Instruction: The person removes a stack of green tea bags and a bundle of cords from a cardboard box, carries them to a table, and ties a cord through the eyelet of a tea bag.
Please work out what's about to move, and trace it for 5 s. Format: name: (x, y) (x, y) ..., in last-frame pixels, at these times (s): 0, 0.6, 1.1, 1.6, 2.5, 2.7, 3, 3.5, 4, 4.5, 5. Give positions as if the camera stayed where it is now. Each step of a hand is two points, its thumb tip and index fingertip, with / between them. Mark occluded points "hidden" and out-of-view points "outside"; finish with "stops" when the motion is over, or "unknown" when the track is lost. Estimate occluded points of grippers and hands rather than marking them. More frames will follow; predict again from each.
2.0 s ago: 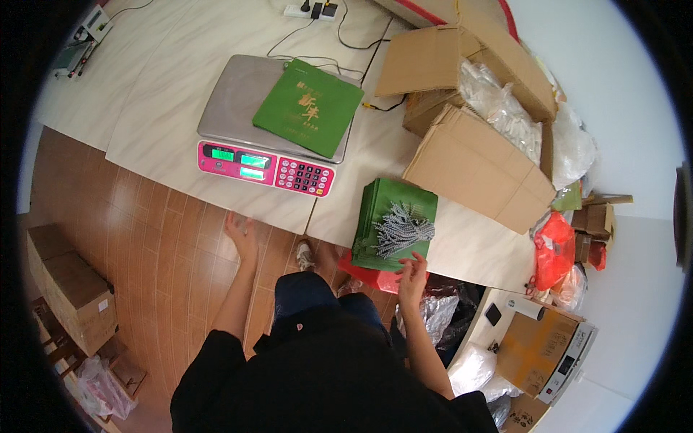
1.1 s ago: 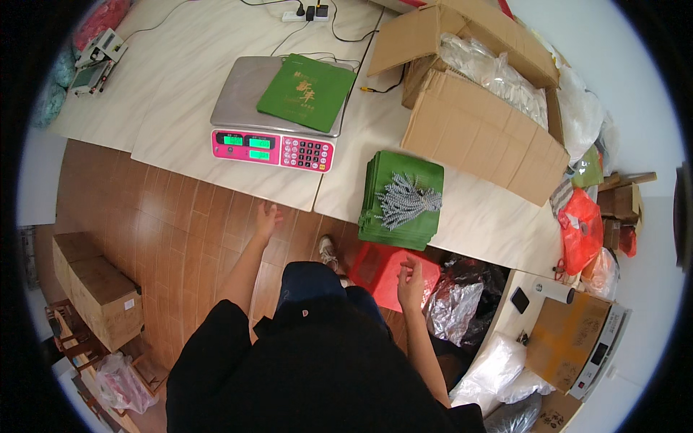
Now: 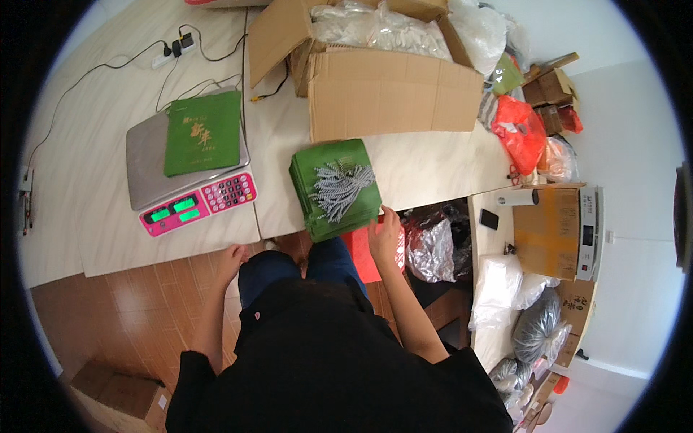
green tea pouch with gold lettering: (202, 133) (202, 133) (202, 133) (202, 133) (202, 133) (202, 133) (199, 135) (268, 132) (351, 157) (351, 189) (370, 199)
stack of green tea pouches: (335, 188) (335, 192) (330, 185) (333, 193) (290, 167) (284, 172) (284, 172) (284, 172) (284, 172) (294, 161) (306, 171)
bundle of black-and-white cords: (342, 188) (331, 178) (344, 180) (364, 162) (333, 143) (340, 146) (335, 151) (350, 149) (391, 147) (383, 148) (383, 148)
left hand: (242, 247)/(247, 248) (312, 200)/(294, 193) (319, 201)/(297, 190) (293, 213)/(285, 203) (279, 204)/(259, 207) (272, 190)/(252, 187) (226, 153)/(206, 147) (266, 190)/(267, 173) (352, 187)/(354, 179) (297, 202)/(276, 201) (321, 223)/(311, 215)
right hand: (374, 223)/(383, 205) (359, 192)/(355, 165) (355, 191)/(361, 163) (379, 173)/(378, 157) (347, 159)/(345, 148) (354, 160)/(353, 149) (350, 165)/(351, 155) (365, 163)/(369, 148) (397, 168)/(398, 153) (377, 195)/(369, 181) (402, 198)/(392, 196)

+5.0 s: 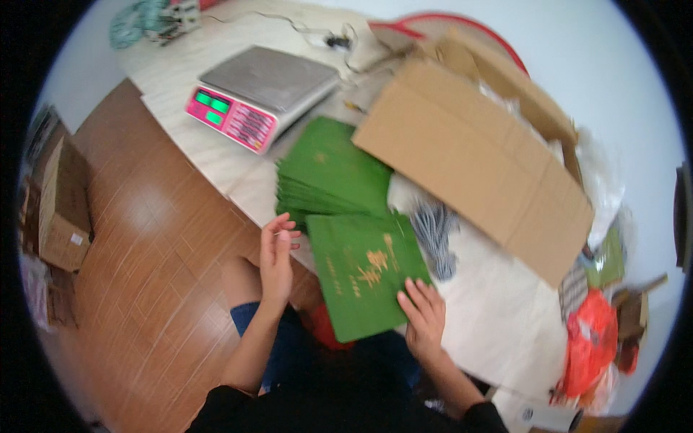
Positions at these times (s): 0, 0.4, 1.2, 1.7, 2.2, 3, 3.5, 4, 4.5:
green tea pouch with gold lettering: (368, 273) (353, 277) (433, 271) stops
bundle of black-and-white cords: (435, 234) (435, 234) (461, 242) (414, 259) (413, 252) (415, 255) (404, 253) (393, 240) (400, 247)
left hand: (285, 232)/(287, 217) (303, 273)/(299, 253) (382, 328)/(372, 346) (416, 265)/(419, 265) (415, 248)/(419, 257) (410, 236)/(425, 249) (402, 255)/(413, 261) (384, 240)/(391, 239) (386, 245)/(393, 248)
right hand: (410, 310)/(398, 293) (393, 326)/(376, 314) (478, 269)/(482, 259) (415, 302)/(423, 293) (420, 313)/(427, 310) (424, 299)/(428, 294) (435, 320)/(440, 314) (426, 387)/(428, 388) (431, 413)/(442, 414)

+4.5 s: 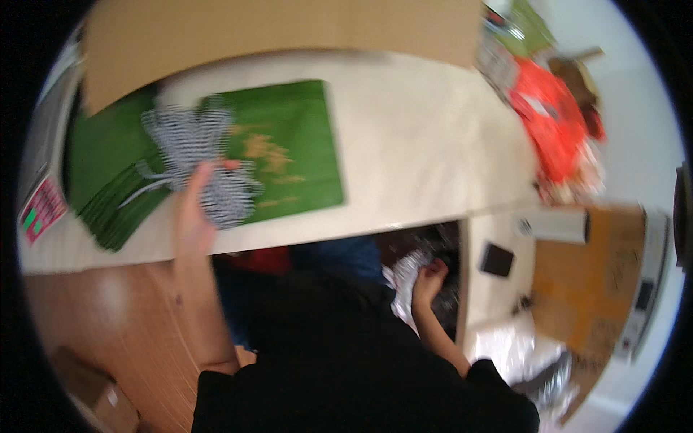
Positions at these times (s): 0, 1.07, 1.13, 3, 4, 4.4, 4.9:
green tea pouch with gold lettering: (273, 152) (273, 152) (273, 152) (302, 167) (313, 161) (302, 179) (267, 186)
bundle of black-and-white cords: (202, 162) (402, 88) (401, 94) (341, 89) stops
single black-and-white cord: hidden (520, 182) (516, 175) (275, 194) (243, 155) (222, 170) (213, 181)
left hand: (201, 165)/(216, 157) (411, 107)/(400, 97) (418, 110)/(402, 95) (237, 216)/(223, 201) (203, 206)/(201, 202) (175, 248)/(171, 246) (154, 214)/(154, 206)
right hand: (422, 265)/(434, 260) (547, 170)/(536, 162) (537, 160)/(531, 152) (242, 211)/(243, 200) (242, 166)/(231, 145) (268, 153)/(265, 136) (290, 128)/(275, 122)

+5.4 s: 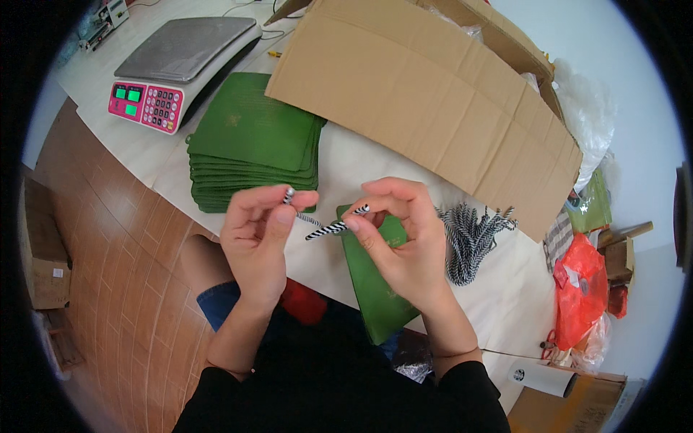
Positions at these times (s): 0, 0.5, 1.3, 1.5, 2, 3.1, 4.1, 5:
green tea pouch with gold lettering: (379, 276) (390, 268) (409, 244) (398, 252) (374, 263) (347, 254) (360, 267) (362, 205)
single black-and-white cord: (319, 229) (334, 219) (432, 232) (401, 248) (290, 323) (287, 294) (277, 259) (318, 268)
left hand: (294, 210)/(290, 192) (325, 209)/(321, 195) (352, 217)/(358, 197) (323, 230)/(321, 220) (322, 292)/(319, 287) (272, 267)/(272, 256) (275, 273)/(279, 263) (315, 270)/(318, 267)
right hand: (359, 213)/(360, 199) (342, 207)/(345, 192) (540, 269)/(526, 242) (447, 276)/(456, 259) (302, 371)/(281, 363) (333, 331)/(330, 327) (278, 230)/(276, 226) (326, 282)/(335, 276)

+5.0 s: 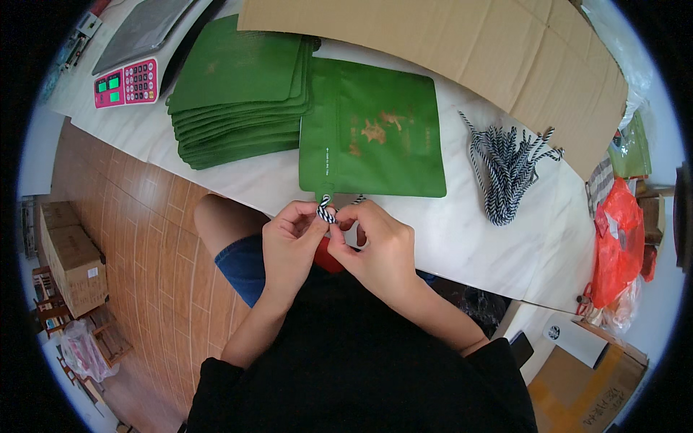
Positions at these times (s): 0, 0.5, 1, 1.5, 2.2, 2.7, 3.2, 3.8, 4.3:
green tea pouch with gold lettering: (371, 131) (373, 138) (377, 127) (383, 131) (382, 125) (384, 125) (396, 120) (399, 134) (389, 132)
single black-and-white cord: (327, 212) (339, 218) (340, 205) (345, 208) (352, 205) (356, 197) (383, 198) (394, 205) (398, 212)
left hand: (325, 214)/(328, 210) (323, 217)/(342, 223) (330, 211)/(343, 216) (339, 211)/(340, 214) (326, 197)/(333, 204) (335, 201)/(339, 208) (358, 206)/(338, 153) (373, 213)/(373, 198) (365, 219)/(365, 207)
right hand: (336, 228)/(346, 220) (350, 227)/(354, 220) (346, 226)/(355, 215) (352, 224)/(362, 221) (362, 228)/(372, 215) (360, 203)/(357, 181) (375, 201)/(367, 192) (390, 207)/(386, 197) (415, 210)/(404, 208)

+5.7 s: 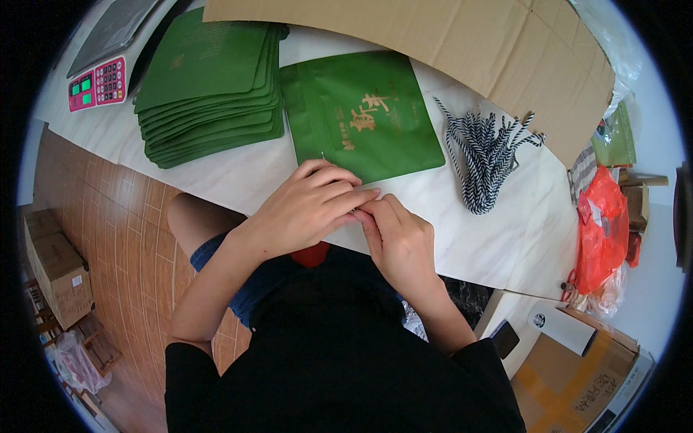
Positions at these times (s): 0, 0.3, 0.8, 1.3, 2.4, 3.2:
green tea pouch with gold lettering: (363, 117) (362, 118) (364, 118) (365, 117) (384, 121) (298, 152)
single black-and-white cord: (358, 209) (355, 216) (370, 206) (360, 191) (345, 186) (325, 228)
left hand: (351, 221)/(356, 206) (339, 214)/(342, 209) (331, 209)/(340, 190) (335, 197)/(329, 187) (318, 184)/(330, 164) (293, 246)/(306, 231)
right hand: (360, 216)/(373, 214) (366, 227)/(380, 232) (384, 213)/(387, 202) (364, 195)/(369, 191) (453, 240)/(463, 227) (556, 295)/(570, 286)

